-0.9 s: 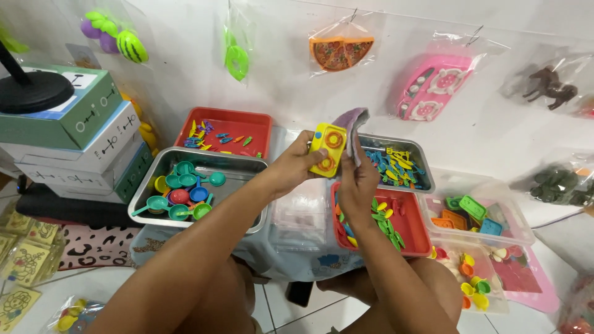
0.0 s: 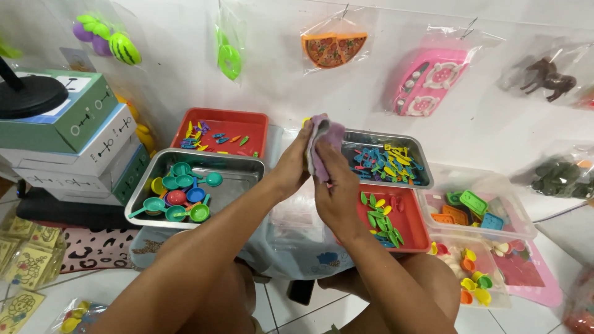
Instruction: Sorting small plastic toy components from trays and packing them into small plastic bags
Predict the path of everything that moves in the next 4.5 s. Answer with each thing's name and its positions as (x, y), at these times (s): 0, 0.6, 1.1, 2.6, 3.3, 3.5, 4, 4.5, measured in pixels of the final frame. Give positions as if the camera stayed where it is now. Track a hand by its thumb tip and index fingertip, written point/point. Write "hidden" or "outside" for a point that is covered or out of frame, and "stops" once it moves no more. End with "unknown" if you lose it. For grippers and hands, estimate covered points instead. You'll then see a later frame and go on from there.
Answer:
yellow toy stove: (308, 139) (310, 140) (309, 140) (323, 136) (318, 152) (313, 147) (314, 164) (317, 164)
purple cloth: (324, 142) (327, 146) (332, 148) (328, 160) (333, 157) (357, 148) (331, 155) (368, 148)
left hand: (306, 121)/(322, 114) (303, 121)/(323, 108) (306, 121)/(325, 106) (314, 127)/(330, 114) (322, 129)/(337, 120) (310, 124)/(319, 118) (319, 133)/(334, 155) (322, 166)/(314, 148)
right hand: (318, 166)/(316, 145) (322, 161)/(316, 147) (337, 160)/(332, 145) (337, 157)/(335, 157) (343, 153)/(339, 148) (368, 149)/(366, 148) (331, 166)/(325, 157) (385, 138)/(388, 138)

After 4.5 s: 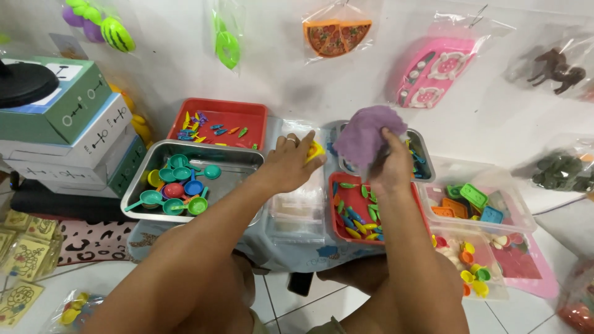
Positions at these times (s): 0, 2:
yellow toy stove: (314, 152) (276, 193)
right hand: (386, 125)/(388, 126) (444, 240)/(449, 237)

